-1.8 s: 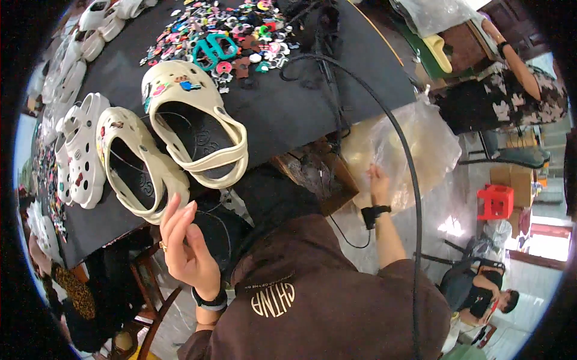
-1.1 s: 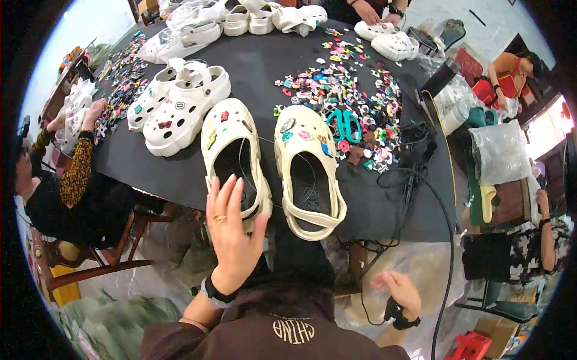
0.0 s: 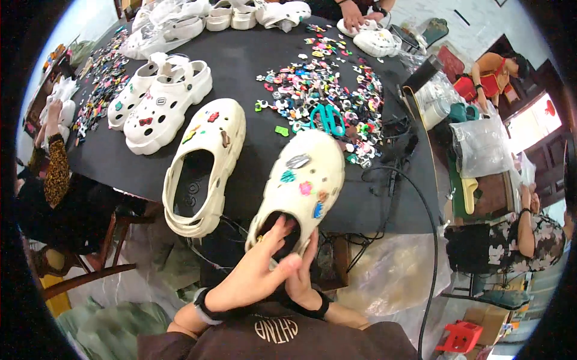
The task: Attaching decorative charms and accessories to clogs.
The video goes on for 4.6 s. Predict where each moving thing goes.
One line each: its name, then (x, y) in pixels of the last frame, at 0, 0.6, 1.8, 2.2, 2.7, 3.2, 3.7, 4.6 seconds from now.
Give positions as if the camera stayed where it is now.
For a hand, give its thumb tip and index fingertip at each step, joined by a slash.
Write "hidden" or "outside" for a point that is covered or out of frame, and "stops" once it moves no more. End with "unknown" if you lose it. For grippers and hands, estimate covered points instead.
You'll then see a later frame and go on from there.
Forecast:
cream clog with teal leaf and pink flower charms: (296, 193) (286, 207) (282, 204) (284, 202) (283, 199) (278, 199) (275, 198) (268, 188)
silver oval charm: (298, 161) (309, 221) (309, 215) (313, 209) hidden hidden hidden (328, 210)
left hand: (294, 258)/(286, 225) (307, 242)/(308, 227) (311, 230)/(308, 214) (302, 231)/(300, 209) (286, 216)/(289, 197) (285, 208)/(289, 190) (271, 198)/(280, 182) (242, 178)/(259, 166)
right hand: (283, 261)/(317, 226) (322, 246)/(328, 232) (313, 212)/(315, 205) (297, 219)/(309, 202) (303, 196)/(316, 201) (306, 190)/(317, 192) (296, 182)/(307, 185) (335, 208)/(330, 197)

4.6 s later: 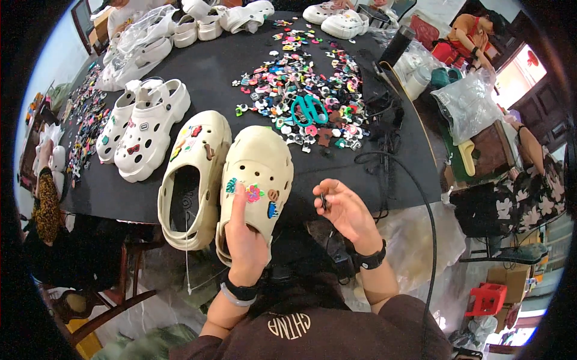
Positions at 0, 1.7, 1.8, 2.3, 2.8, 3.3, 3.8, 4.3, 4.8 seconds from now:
cream clog with teal leaf and pink flower charms: (255, 191) (259, 176) stops
cream clog with red and brown bone charms: (193, 178) (194, 195) (210, 198) (231, 210) (232, 210) (176, 175) (183, 173) (187, 175) (189, 172)
yellow, pink and white charm: hidden (212, 176) (234, 179) (277, 205) (306, 188) (325, 177) (337, 169) (332, 161) (332, 161)
left hand: (230, 186)/(246, 171) (242, 232)/(222, 209) (252, 232)/(232, 206) (280, 245)/(270, 208) (277, 249)/(267, 215) (156, 195)/(159, 164) (165, 161)/(175, 152) (162, 170)/(173, 161) (164, 170)/(173, 160)
right hand: (330, 196)/(323, 186) (276, 218)/(285, 180) (266, 213)/(279, 170) (248, 229)/(291, 150) (287, 188)/(299, 150) (316, 131)/(314, 123) (333, 169)/(329, 158) (409, 174)/(404, 174) (398, 96)/(394, 70)

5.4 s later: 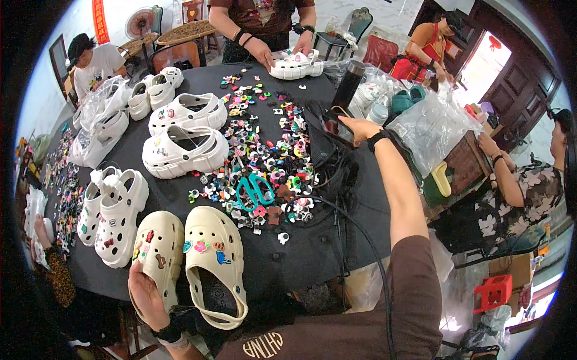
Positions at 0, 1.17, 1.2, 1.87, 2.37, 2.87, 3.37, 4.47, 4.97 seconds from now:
cream clog with teal leaf and pink flower charms: (215, 265) (215, 265) (215, 265) (215, 265) (215, 265) (215, 265) (215, 265) (205, 268) (212, 278)
left hand: (135, 262)/(143, 250) (137, 264)/(143, 250) (137, 265)/(142, 251) (141, 261)/(143, 257) (145, 261)/(149, 252) (151, 262)/(150, 251) (208, 314)/(207, 286) (193, 294)/(193, 279) (203, 291)/(202, 277)
right hand: (357, 146)/(340, 116) (354, 147)/(338, 120) (353, 146)/(337, 120) (358, 146)/(343, 118) (421, 162)/(423, 147) (318, 280)/(316, 275) (280, 249)/(284, 244) (283, 261)/(275, 251) (285, 252)/(283, 235)

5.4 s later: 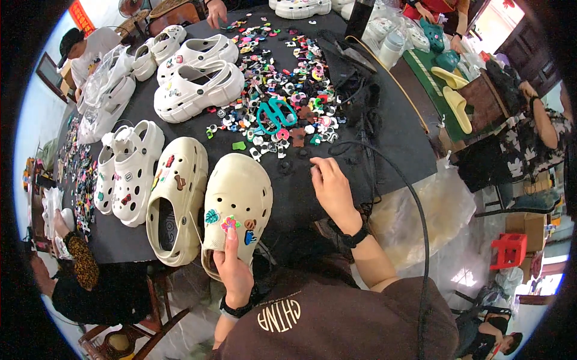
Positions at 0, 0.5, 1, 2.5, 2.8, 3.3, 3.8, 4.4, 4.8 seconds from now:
cream clog with teal leaf and pink flower charms: (236, 214) (239, 214) (242, 215) (251, 221) (253, 224) (256, 227) (255, 231) stops
small teal charm: hidden hidden hidden (253, 222) (249, 230) (254, 238) (257, 243) hidden hidden
left hand: (230, 231)/(228, 217) (238, 238)/(236, 220) (243, 238)/(243, 222) (250, 239)/(247, 223) (250, 239)/(247, 222) (257, 249)/(251, 232) (258, 257)/(256, 243) (249, 258)/(242, 240) (250, 256)/(241, 239)
right hand: (314, 175)/(313, 162) (322, 163)/(307, 136) (316, 162)/(314, 144) (259, 228)/(253, 212) (263, 237)/(251, 223) (266, 243)/(259, 230) (262, 248)/(262, 185) (260, 245)/(249, 238) (309, 164)/(307, 140)

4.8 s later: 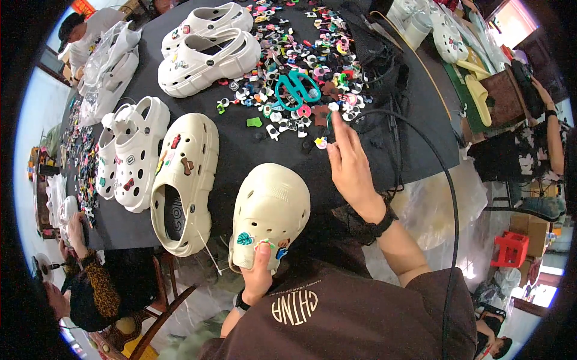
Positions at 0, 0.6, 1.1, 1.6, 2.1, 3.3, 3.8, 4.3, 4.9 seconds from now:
yellow, pink and white charm: (321, 142) (313, 182) (286, 241) (312, 243) (312, 243) (302, 242) (282, 245) (290, 237) (293, 246)
left hand: (263, 246)/(254, 226) (265, 238)/(264, 224) (287, 247)/(281, 231) (308, 255)/(306, 238) (307, 259)/(305, 242) (298, 263)/(298, 243) (285, 257)/(282, 237) (286, 244)/(279, 227) (286, 249)/(281, 234)
right hand: (332, 147)/(332, 120) (313, 188)/(310, 178) (293, 241)/(295, 230) (312, 245)/(321, 229) (312, 248)/(320, 238) (299, 249)/(326, 165) (285, 241)/(311, 174) (291, 244)/(308, 176) (305, 248)/(307, 183)

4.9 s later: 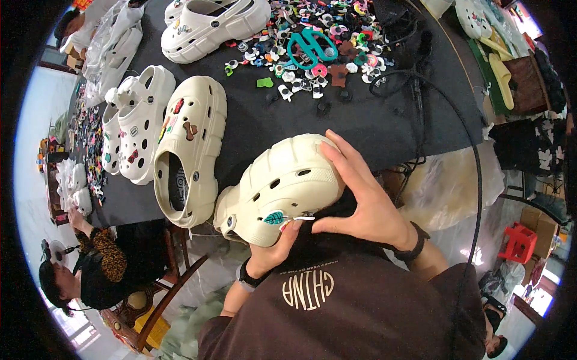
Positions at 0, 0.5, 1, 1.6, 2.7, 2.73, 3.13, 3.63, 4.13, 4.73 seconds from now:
cream clog with teal leaf and pink flower charms: (281, 187) (280, 195) (281, 198) (279, 197) (247, 182) (246, 182) (233, 147) (240, 146) (259, 135) (426, 154)
cream clog with red and brown bone charms: (189, 150) (189, 150) (189, 150) (189, 150) (189, 150) (189, 150) (189, 150) (190, 156) (212, 183) (387, 220)
yellow, pink and white charm: (305, 218) (301, 222) (299, 218) (299, 219) (282, 192) (285, 186) hidden hidden hidden hidden
left hand: (297, 221)/(293, 204) (304, 233)/(303, 212) (300, 227)/(297, 200) (296, 227)/(292, 200) (274, 202)/(263, 170) (270, 200)/(261, 169) (211, 186)/(221, 152) (168, 189)/(171, 176) (266, 251)/(216, 234) (237, 147)/(213, 130)
right hand: (318, 220)/(323, 147) (316, 222)/(316, 153) (313, 214)/(308, 164) (309, 220)/(301, 167) (291, 178)/(272, 167) (291, 177)/(275, 168) (310, 94)/(308, 74) (235, 196)/(241, 158) (258, 192)/(253, 149) (442, 239)/(437, 205)

